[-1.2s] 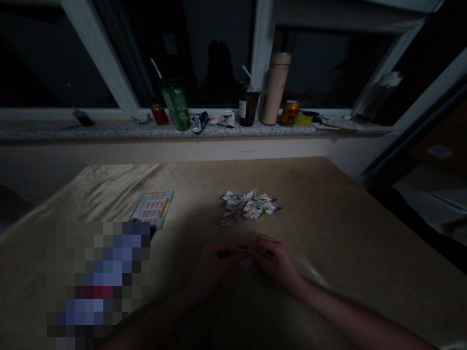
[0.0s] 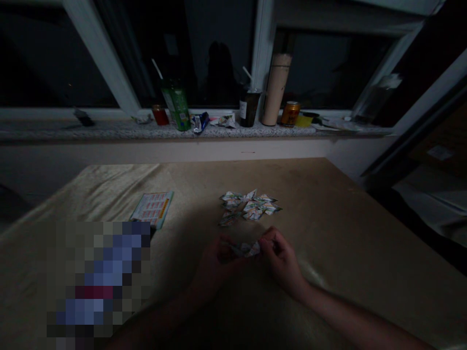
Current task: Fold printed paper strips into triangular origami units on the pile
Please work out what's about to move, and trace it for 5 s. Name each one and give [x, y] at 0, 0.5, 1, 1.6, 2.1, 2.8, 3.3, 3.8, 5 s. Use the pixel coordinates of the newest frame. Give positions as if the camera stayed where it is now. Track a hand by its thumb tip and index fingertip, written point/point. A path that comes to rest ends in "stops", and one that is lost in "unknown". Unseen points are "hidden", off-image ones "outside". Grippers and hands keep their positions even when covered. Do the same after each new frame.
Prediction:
folded printed paper boat: [246, 249] [244, 247] [245, 255] [245, 257] [250, 257] [250, 265] [252, 261] [245, 264] [247, 251]
left hand: [247, 259]/[235, 247] [238, 252]/[227, 241] [244, 260]/[240, 251] [246, 258]/[241, 282] [243, 255]/[236, 283] [243, 260]/[241, 283] [243, 256]/[239, 287] [251, 268]/[245, 290] [243, 254]/[241, 272]
right hand: [262, 239]/[263, 250] [252, 250]/[255, 252] [247, 259]/[253, 265] [246, 259]/[248, 271] [245, 266]/[244, 275] [247, 261]/[249, 273] [248, 255]/[249, 271] [248, 260]/[250, 279] [255, 246]/[262, 264]

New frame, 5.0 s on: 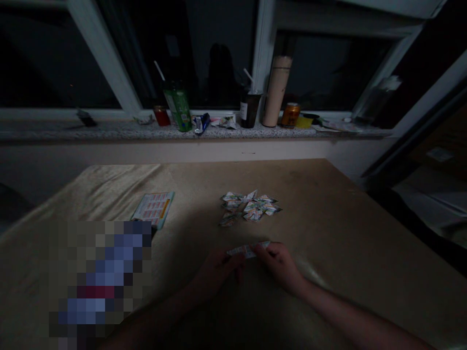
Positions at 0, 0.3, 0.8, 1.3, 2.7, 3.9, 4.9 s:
folded printed paper boat: [247, 251] [247, 251] [246, 246] [245, 244] [245, 244] [250, 240] [287, 213]
left hand: [243, 254]/[241, 272] [233, 245]/[242, 273] [231, 239]/[243, 258] [224, 234]/[242, 242] [228, 236]/[238, 236] [237, 245]/[240, 239] [265, 216]/[266, 218]
right hand: [256, 246]/[263, 264] [261, 240]/[265, 258] [262, 237]/[258, 255] [265, 233]/[251, 245] [261, 237]/[251, 236] [267, 229]/[265, 239] [286, 211]/[288, 218]

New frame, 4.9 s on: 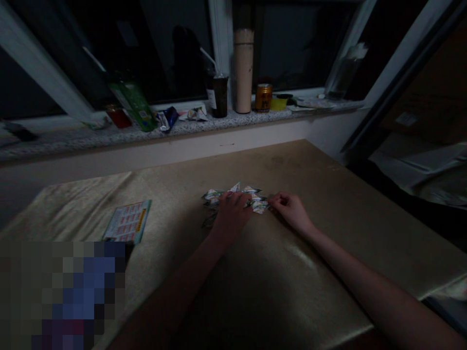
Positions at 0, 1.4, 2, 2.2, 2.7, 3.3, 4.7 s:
folded printed paper boat: [271, 202] [261, 211] stops
left hand: [249, 210]/[251, 211] [220, 258]/[229, 250] [194, 277]/[203, 272] [181, 285]/[192, 277] [164, 294]/[174, 274] [164, 295]/[171, 272] [164, 295]/[163, 269]
right hand: [269, 201]/[273, 207] [242, 252]/[232, 247] [218, 274]/[204, 266] [205, 278]/[192, 270] [179, 278]/[167, 272] [152, 251]/[140, 250] [151, 249]/[142, 248]

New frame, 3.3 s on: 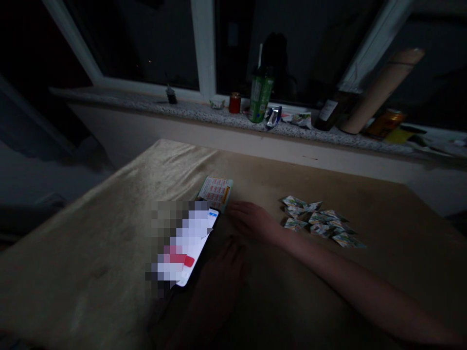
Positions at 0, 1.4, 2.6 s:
flat printed paper sheet: [215, 193] [218, 194] [248, 233]
left hand: [240, 265]/[246, 248] [240, 265]/[241, 242] [247, 268]/[256, 249]
right hand: [236, 222]/[227, 215] [230, 219]/[223, 214] [268, 263]/[256, 258]

